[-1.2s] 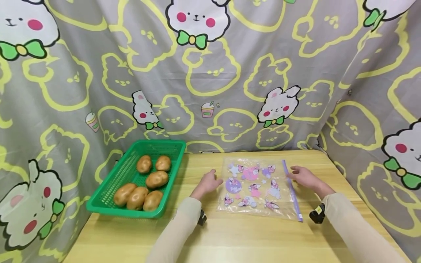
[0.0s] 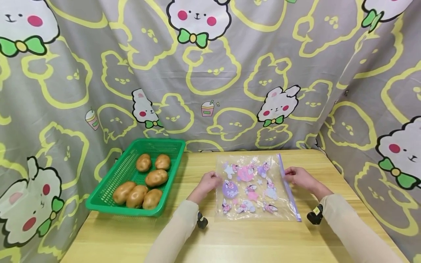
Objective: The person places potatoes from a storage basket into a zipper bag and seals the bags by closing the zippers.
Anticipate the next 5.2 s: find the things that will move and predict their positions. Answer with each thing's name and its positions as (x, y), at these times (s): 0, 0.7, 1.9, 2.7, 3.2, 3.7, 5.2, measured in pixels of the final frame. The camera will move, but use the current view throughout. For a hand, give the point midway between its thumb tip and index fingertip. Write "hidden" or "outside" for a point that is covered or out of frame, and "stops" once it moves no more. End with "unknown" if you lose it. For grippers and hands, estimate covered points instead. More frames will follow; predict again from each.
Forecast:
clear zipper bag with purple cartoon print: (252, 186) (247, 182) (246, 172) (246, 171) (249, 174) (255, 176) (250, 189)
left hand: (221, 181) (217, 178) (209, 176) (219, 146) (225, 151) (228, 168) (224, 162)
right hand: (285, 177) (283, 175) (281, 164) (269, 150) (266, 143) (260, 138) (242, 150)

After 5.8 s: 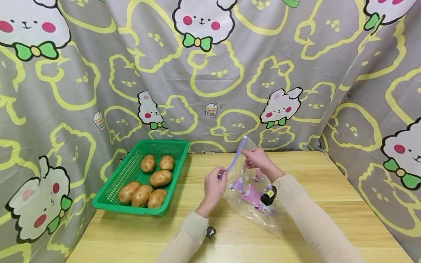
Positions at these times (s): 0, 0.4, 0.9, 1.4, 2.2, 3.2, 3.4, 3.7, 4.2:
clear zipper bag with purple cartoon print: (253, 188) (252, 189) (253, 187) (252, 185) (249, 181) stops
left hand: (227, 172) (228, 174) (229, 174) (233, 176) (233, 181) (224, 176) (222, 177) (220, 175) (217, 174)
right hand: (244, 155) (239, 156) (240, 155) (238, 157) (234, 157) (236, 157) (238, 157) (240, 155) (244, 158)

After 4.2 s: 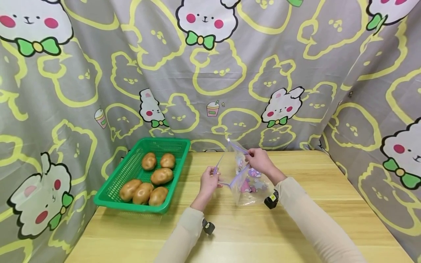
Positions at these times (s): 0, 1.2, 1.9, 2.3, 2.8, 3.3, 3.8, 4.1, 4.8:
clear zipper bag with purple cartoon print: (247, 178) (252, 179) (255, 180) (258, 182) (259, 182) stops
left hand: (219, 172) (215, 170) (217, 170) (222, 167) (213, 158) (195, 146) (173, 150) (169, 158) (163, 169)
right hand: (246, 157) (254, 153) (262, 153) (256, 155) stops

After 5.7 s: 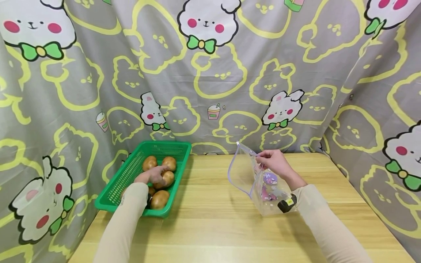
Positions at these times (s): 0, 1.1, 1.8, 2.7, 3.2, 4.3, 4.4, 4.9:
clear zipper bag with purple cartoon print: (263, 184) (264, 184) (263, 182) (263, 183) (261, 182) (256, 178) stops
brown potato: (164, 179) (167, 155) (202, 155) (235, 166) (238, 171) (251, 182) stops
left hand: (167, 178) (169, 153) (204, 151) (237, 162) (239, 168) (233, 168) (229, 169) (200, 176)

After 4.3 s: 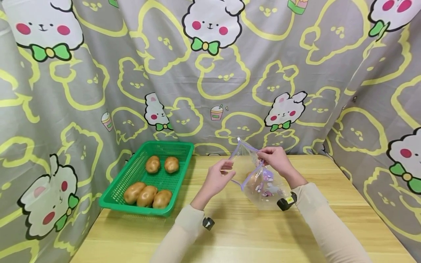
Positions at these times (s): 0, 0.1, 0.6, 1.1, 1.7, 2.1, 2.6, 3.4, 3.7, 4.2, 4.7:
brown potato: (162, 199) (162, 199) (162, 199) (162, 199) (162, 199) (162, 199) (163, 199) (163, 198) (163, 197) (163, 194) (164, 180)
left hand: (235, 169) (232, 170) (203, 176) (170, 179) (167, 190) (169, 192) (169, 194) (170, 195) (170, 193) (169, 188) (167, 173)

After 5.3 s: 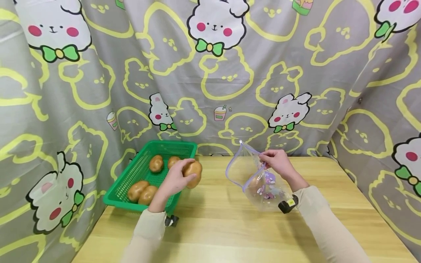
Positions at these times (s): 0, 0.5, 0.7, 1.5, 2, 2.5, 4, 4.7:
brown potato: (192, 174) (216, 169) (222, 166) (235, 167) (238, 168) (244, 172) (247, 175) (248, 176)
left hand: (195, 168) (219, 163) (224, 159) (237, 160) (241, 162) (241, 161) (170, 176) (158, 185)

